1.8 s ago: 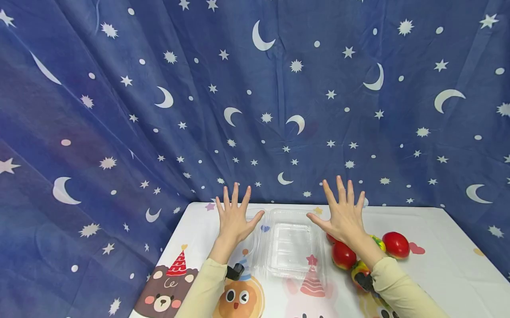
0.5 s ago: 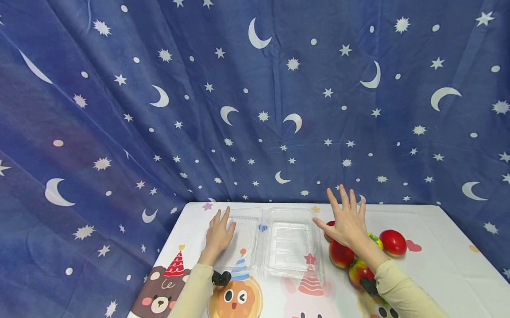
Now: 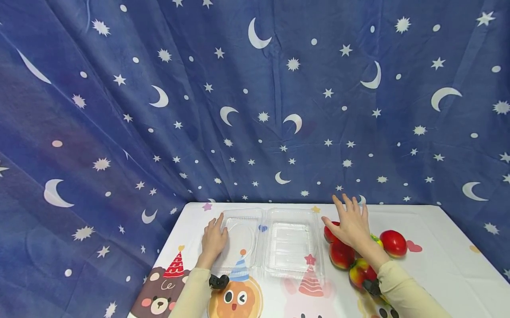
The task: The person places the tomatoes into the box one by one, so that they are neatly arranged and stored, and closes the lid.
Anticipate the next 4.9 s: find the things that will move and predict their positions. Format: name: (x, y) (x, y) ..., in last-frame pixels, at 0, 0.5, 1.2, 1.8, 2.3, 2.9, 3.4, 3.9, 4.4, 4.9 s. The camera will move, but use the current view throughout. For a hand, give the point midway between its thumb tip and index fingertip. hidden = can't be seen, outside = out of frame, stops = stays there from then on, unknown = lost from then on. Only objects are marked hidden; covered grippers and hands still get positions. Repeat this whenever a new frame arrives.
red-yellow tomato: (394, 244) (394, 244) (394, 244) (395, 241) (395, 234) (369, 206) (340, 202) (312, 207) (295, 215) (284, 218)
right hand: (328, 208) (339, 208) (378, 227) (386, 235) (392, 233) (365, 201) (334, 197) (308, 204) (293, 210) (283, 215)

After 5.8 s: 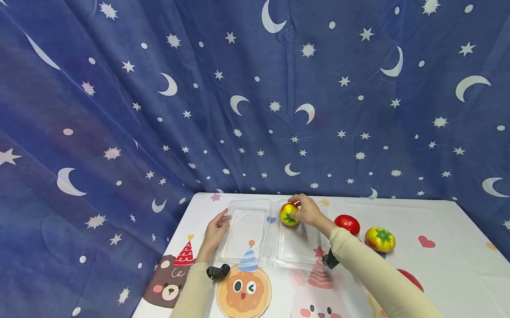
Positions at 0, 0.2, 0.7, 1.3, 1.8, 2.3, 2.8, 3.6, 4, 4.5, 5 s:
red-yellow tomato: (380, 239) (380, 239) (380, 239) (380, 239) (380, 239) (380, 241) (384, 242) (380, 216) (359, 194) (327, 197) (313, 207)
right hand: (289, 210) (288, 209) (289, 207) (318, 201) (368, 220) (371, 230) (383, 236) (377, 208) (359, 189) (327, 192) (313, 204)

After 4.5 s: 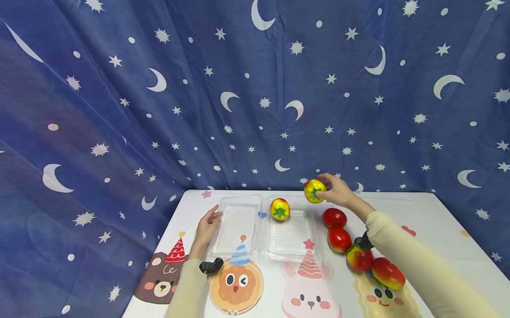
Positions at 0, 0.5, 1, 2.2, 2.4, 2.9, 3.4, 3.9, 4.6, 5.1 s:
red-yellow tomato: (316, 191) (303, 202) (301, 210) stops
red-yellow tomato: (334, 218) (334, 218) (334, 218) (334, 218) (334, 218) (331, 218) (334, 214) (339, 212) (342, 212) (332, 198)
right hand: (316, 186) (302, 198) (302, 207) (313, 198) (321, 203) (326, 211) (331, 215) (336, 209) (341, 208) (331, 194)

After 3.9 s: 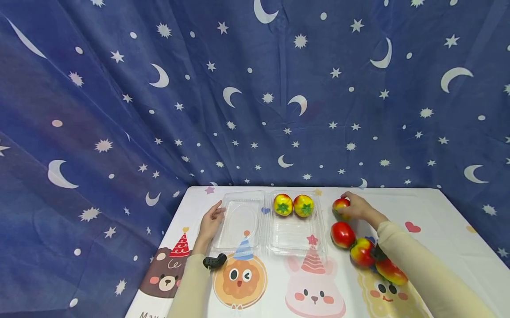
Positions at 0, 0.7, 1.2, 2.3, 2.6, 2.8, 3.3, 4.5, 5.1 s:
red-yellow tomato: (343, 208) (346, 208) (336, 194) (289, 206) (284, 213) (282, 216) (283, 221) stops
right hand: (340, 206) (345, 204) (335, 190) (290, 204) (285, 211) (282, 214) (283, 219) (304, 207) (335, 227)

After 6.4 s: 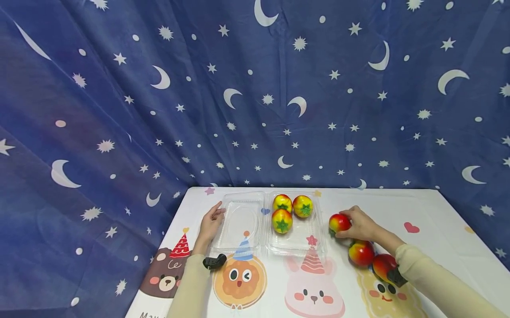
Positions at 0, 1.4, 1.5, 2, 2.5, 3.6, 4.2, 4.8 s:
red-yellow tomato: (340, 225) (336, 206) (334, 205) (314, 210) (295, 220) (289, 233) (282, 237) (281, 237)
right hand: (336, 225) (334, 203) (331, 202) (312, 206) (295, 216) (287, 229) (279, 236) (284, 233)

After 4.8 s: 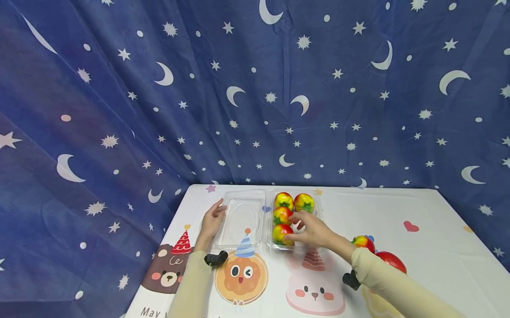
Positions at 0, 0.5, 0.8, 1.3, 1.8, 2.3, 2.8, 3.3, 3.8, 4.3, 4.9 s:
red-yellow tomato: (363, 246) (363, 246) (363, 246) (363, 246) (364, 253) (359, 249) (348, 227) (330, 212) (314, 210) (304, 216) (303, 220)
right hand: (285, 230) (305, 222) (323, 220) (350, 231) (353, 243) (350, 243) (340, 222) (326, 210) (312, 208) (305, 214) (304, 218)

